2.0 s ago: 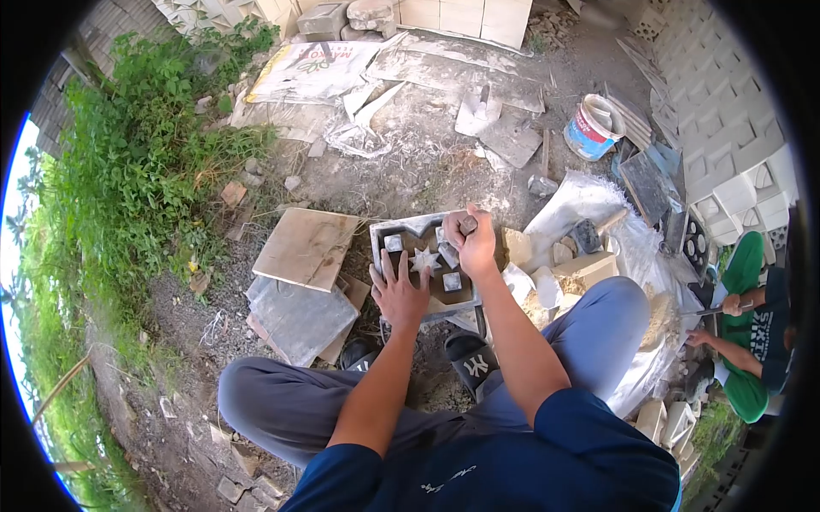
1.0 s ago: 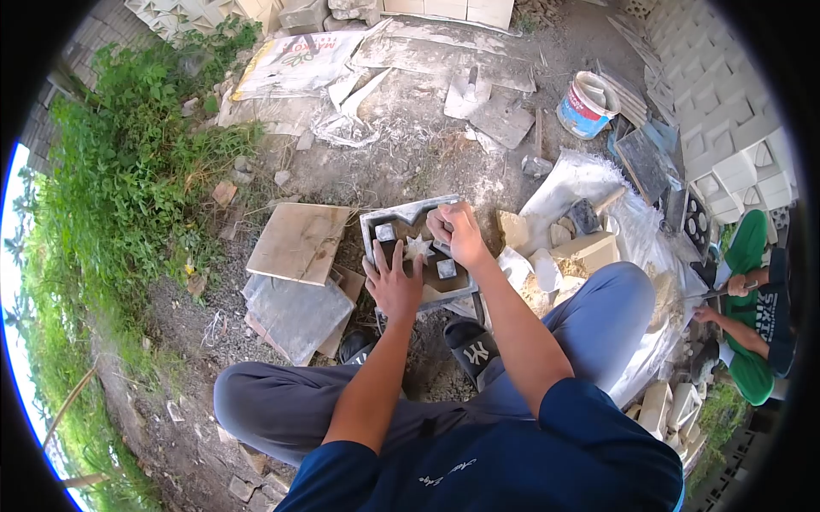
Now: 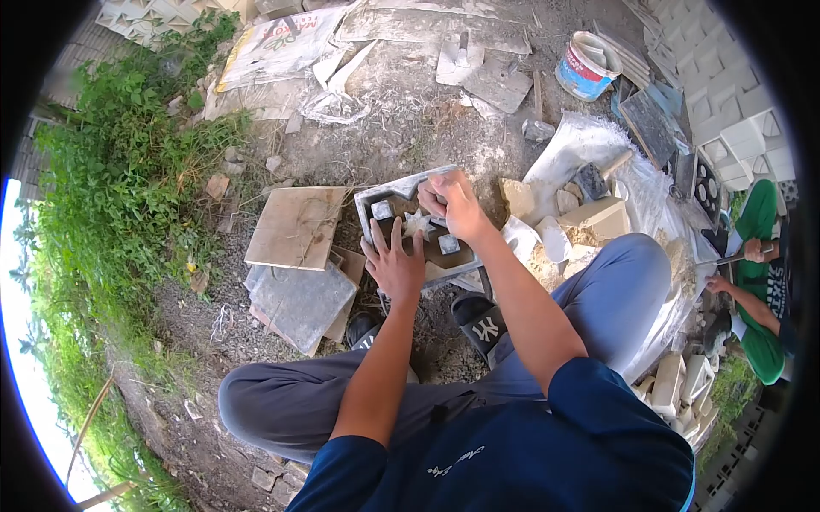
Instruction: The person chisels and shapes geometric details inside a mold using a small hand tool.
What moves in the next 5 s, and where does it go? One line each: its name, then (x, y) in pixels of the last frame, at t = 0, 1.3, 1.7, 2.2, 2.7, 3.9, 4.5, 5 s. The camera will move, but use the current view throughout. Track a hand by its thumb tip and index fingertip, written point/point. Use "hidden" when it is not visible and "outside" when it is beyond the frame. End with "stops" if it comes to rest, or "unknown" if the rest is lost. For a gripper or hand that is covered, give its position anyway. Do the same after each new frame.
small hammer with wooden handle: (436, 215) (432, 191) (416, 171) (415, 187) (418, 191) (416, 178) (420, 177) (425, 177)
right hand: (429, 179)/(439, 204) (456, 182)/(468, 214) (422, 184)/(450, 214) (398, 222)/(437, 228) (401, 229)/(434, 240) (436, 171)/(439, 175) (436, 179)/(439, 178) (435, 182)/(439, 174)

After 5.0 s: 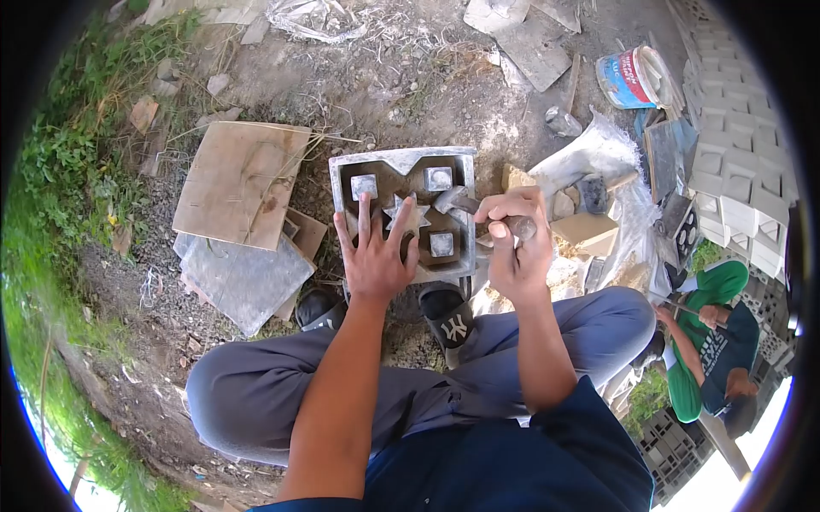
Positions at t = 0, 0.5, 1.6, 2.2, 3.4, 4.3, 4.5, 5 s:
small hammer with wooden handle: (471, 206) (465, 210) (465, 212) (461, 218) (466, 219) (456, 210) stops
right hand: (484, 219)/(495, 213) (472, 221)/(484, 213) (473, 227)/(478, 215) (474, 225)/(477, 219) (473, 234)/(487, 229) (462, 229)/(471, 219) (450, 240)/(452, 229) (468, 238)/(466, 229)

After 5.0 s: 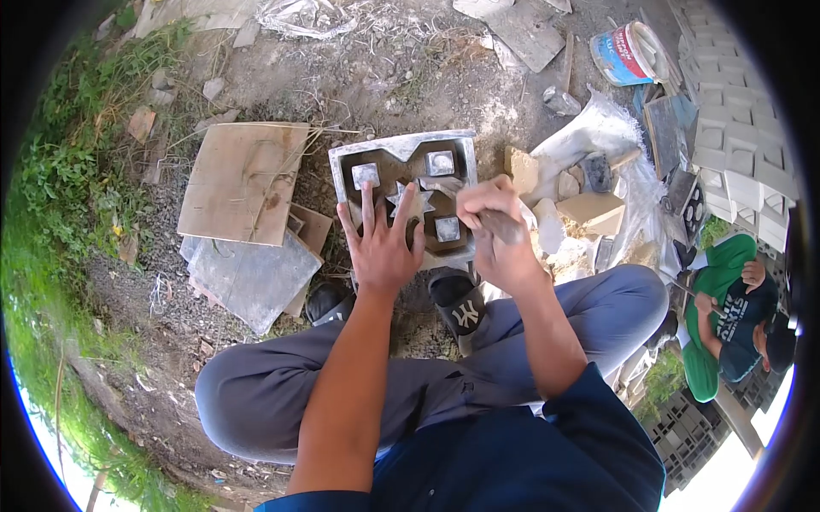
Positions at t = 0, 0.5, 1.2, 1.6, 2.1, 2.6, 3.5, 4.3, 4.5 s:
right hand: (472, 218)/(469, 207) (476, 219)/(482, 204) (510, 179)/(502, 208) (469, 149)/(477, 197) (491, 164)/(481, 190) (488, 158)/(480, 178) (490, 174)/(487, 192) (481, 191)/(503, 214) (501, 216)/(515, 229)

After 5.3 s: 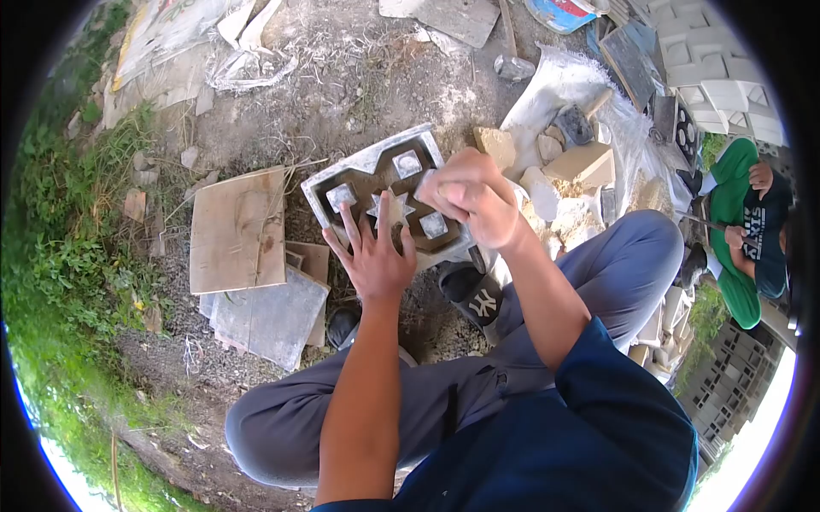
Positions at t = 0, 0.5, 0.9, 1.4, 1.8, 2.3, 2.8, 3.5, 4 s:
small hammer with wooden handle: (424, 188) (418, 194) (414, 192) (410, 194) (402, 197) (393, 199) (395, 191) (409, 185) (400, 190)
right hand: (453, 193)/(470, 215) (444, 188)/(464, 212) (448, 179)/(472, 202) (444, 179)/(470, 198) (429, 192)/(470, 202) (418, 195)/(449, 200) (425, 181)/(453, 190) (443, 174)/(458, 196) (439, 176)/(443, 208)

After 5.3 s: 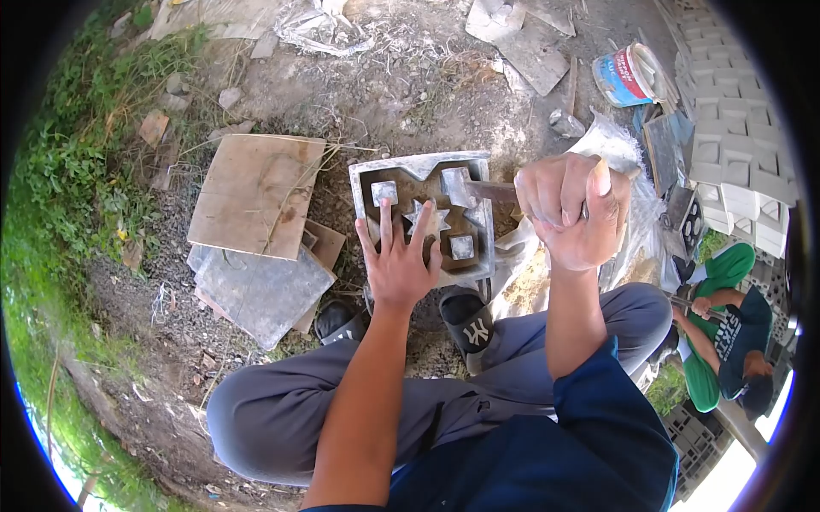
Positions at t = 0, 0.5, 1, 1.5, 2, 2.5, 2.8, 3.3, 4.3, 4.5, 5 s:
small hammer with wooden handle: (489, 191) (463, 191) (464, 180) (465, 176) (451, 182) (452, 186) (458, 178) (458, 185) stops
left hand: (434, 244)/(428, 201) (434, 243)/(428, 201) (433, 242)/(428, 201) (435, 245)/(421, 201) (433, 244)/(401, 202) stops
right hand: (598, 173)/(569, 223) (512, 167)/(509, 214) (519, 128)/(505, 186) (501, 119)/(485, 168) (513, 126)/(483, 173) (520, 138)/(500, 196) (533, 128)/(506, 182) (521, 144)/(494, 193) (499, 144)/(487, 187) (501, 150)/(479, 188) (507, 129)/(483, 176)

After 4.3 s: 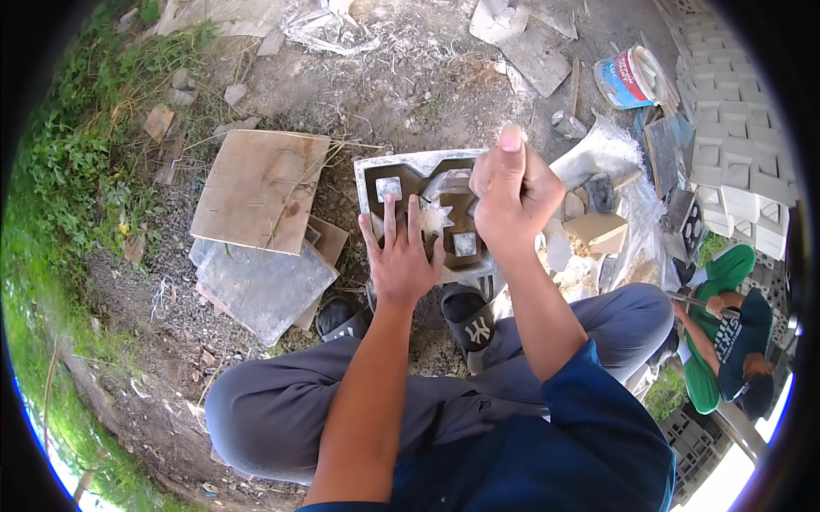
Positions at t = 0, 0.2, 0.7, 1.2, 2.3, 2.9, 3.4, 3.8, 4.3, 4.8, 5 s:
small hammer with wooden handle: (460, 182) (456, 181) (459, 177) (449, 174) (498, 157) (480, 154) (470, 158) (469, 164) (459, 165) (482, 157) (484, 161)
right hand: (504, 137)/(492, 180) (506, 142)/(484, 181) (512, 122)/(488, 168) (477, 130)/(488, 179) (584, 107)/(555, 164) (524, 102)/(513, 153) (499, 105)/(499, 152) (504, 132)/(488, 171) (506, 129)/(489, 172) (524, 106)/(503, 146) (540, 122)/(516, 162)

